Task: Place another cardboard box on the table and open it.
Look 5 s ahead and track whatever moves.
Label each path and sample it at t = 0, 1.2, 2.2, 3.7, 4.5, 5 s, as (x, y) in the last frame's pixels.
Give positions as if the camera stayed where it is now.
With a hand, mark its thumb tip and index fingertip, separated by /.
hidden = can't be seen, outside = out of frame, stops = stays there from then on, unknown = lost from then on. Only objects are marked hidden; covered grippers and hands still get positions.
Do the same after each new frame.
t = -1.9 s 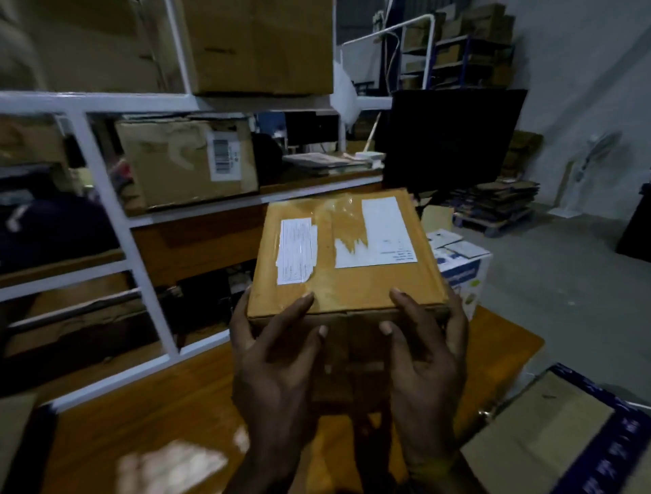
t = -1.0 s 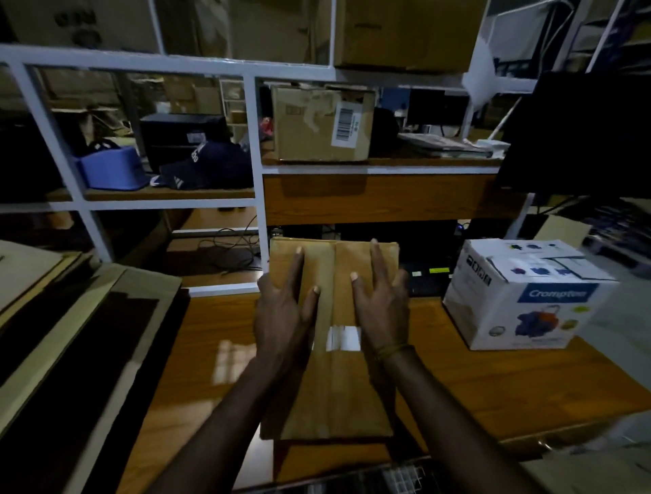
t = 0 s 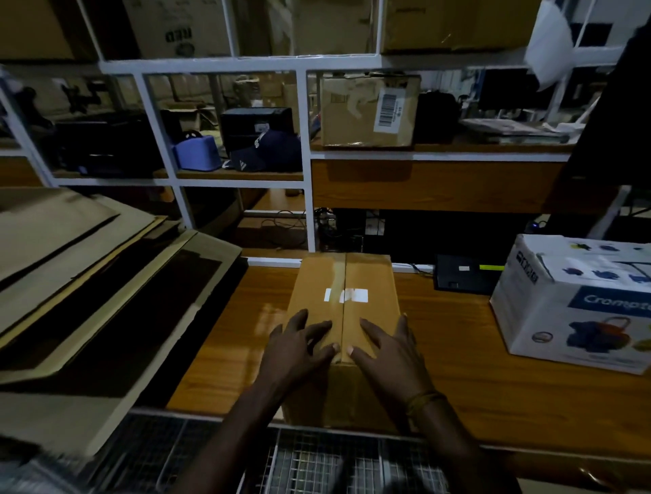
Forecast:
brown cardboard box: (343, 336) (333, 343) (341, 335) (328, 331) (339, 332) (338, 340)
left hand: (336, 347)/(328, 319) (363, 326)/(383, 288) (395, 348)/(412, 339) (258, 337)/(238, 323) (306, 348)/(315, 298) (284, 285)/(297, 307)
right hand: (349, 349)/(364, 315) (384, 346)/(383, 293) (404, 352)/(402, 347) (272, 346)/(259, 323) (335, 344)/(344, 295) (360, 278)/(357, 326)

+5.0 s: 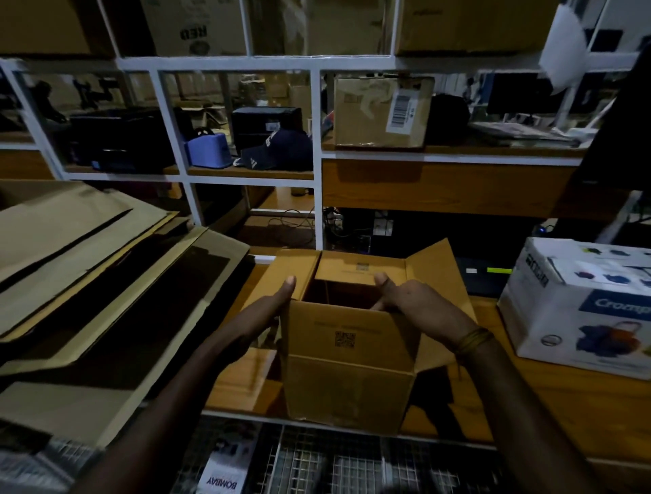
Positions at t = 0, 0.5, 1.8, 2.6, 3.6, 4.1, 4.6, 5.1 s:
brown cardboard box: (353, 336) (355, 338) (362, 334) (362, 304) (360, 308) (357, 323) (359, 320) (364, 320)
left hand: (300, 281)/(310, 303) (311, 369)/(322, 332) (328, 340)/(328, 311) (336, 267)/(345, 230) (334, 243)/(339, 233) (332, 245)/(336, 236) (335, 280)/(324, 256) (339, 324)/(321, 303)
right hand: (378, 274)/(372, 323) (369, 381)/(361, 373) (379, 327)/(379, 306) (382, 274)/(384, 233) (398, 248)/(393, 239) (396, 252)/(396, 247) (387, 295)/(403, 267) (391, 347)/(405, 317)

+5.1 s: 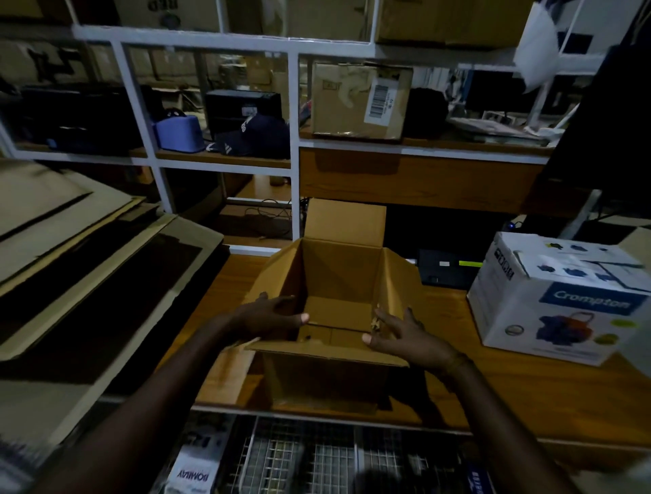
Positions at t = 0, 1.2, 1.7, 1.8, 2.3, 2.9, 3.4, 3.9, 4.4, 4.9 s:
brown cardboard box: (336, 311) (337, 317) (315, 318) (294, 315) (138, 260) outside hidden outside outside outside
left hand: (310, 315)/(293, 294) (293, 393)/(301, 334) (267, 382)/(277, 344) (248, 389)/(256, 347) (90, 339)/(79, 290) outside unknown
right hand: (361, 338)/(377, 308) (363, 392)/(379, 348) (326, 388)/(344, 356) (307, 387)/(326, 355) (158, 356)/(181, 315) outside unknown

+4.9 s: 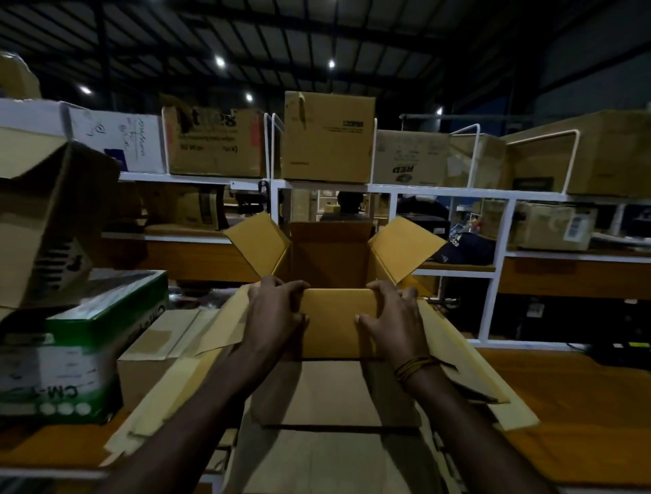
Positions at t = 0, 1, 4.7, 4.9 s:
brown cardboard box: (334, 280) (330, 300) (340, 326) (345, 325)
left hand: (306, 313)/(305, 280) (325, 307)/(319, 316) (332, 308)/(329, 294) (338, 310)/(333, 295)
right hand: (357, 314)/(370, 284) (355, 297)/(357, 308) (357, 301)/(348, 289) (359, 297)/(351, 288)

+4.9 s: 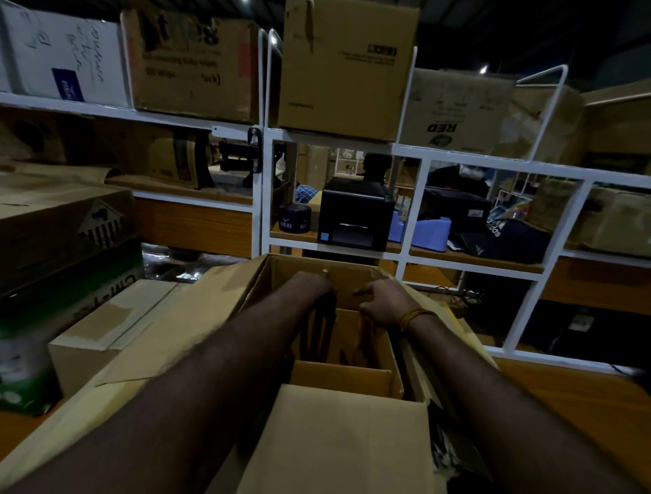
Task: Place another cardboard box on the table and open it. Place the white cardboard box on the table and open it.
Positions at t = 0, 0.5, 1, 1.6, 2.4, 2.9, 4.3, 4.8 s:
brown cardboard box: (341, 331) (345, 334) (333, 330) (329, 324) (314, 304) (314, 304) hidden hidden
left hand: (331, 318)/(328, 293) (337, 315)/(337, 280) (336, 317)/(337, 292) (344, 326)/(348, 294) (520, 382)/(522, 350) outside outside outside
right hand: (362, 304)/(352, 288) (366, 296)/(353, 287) (362, 288)/(356, 279) (383, 293)/(378, 276) (537, 402)/(522, 362) outside outside outside

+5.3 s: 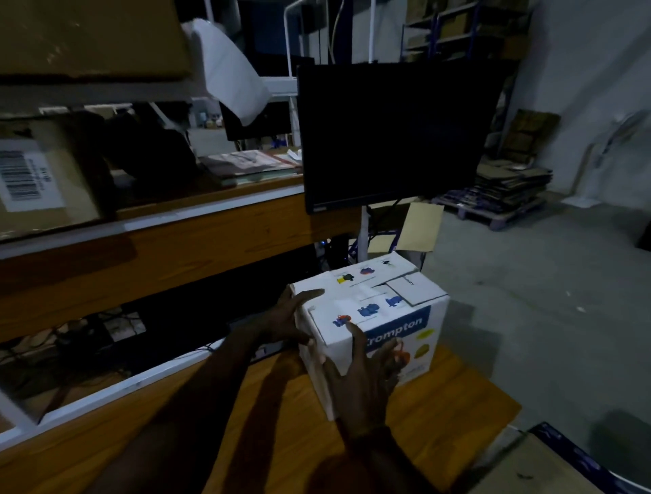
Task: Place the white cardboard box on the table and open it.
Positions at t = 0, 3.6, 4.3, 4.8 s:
white Crompton cardboard box: (370, 328) hidden outside outside

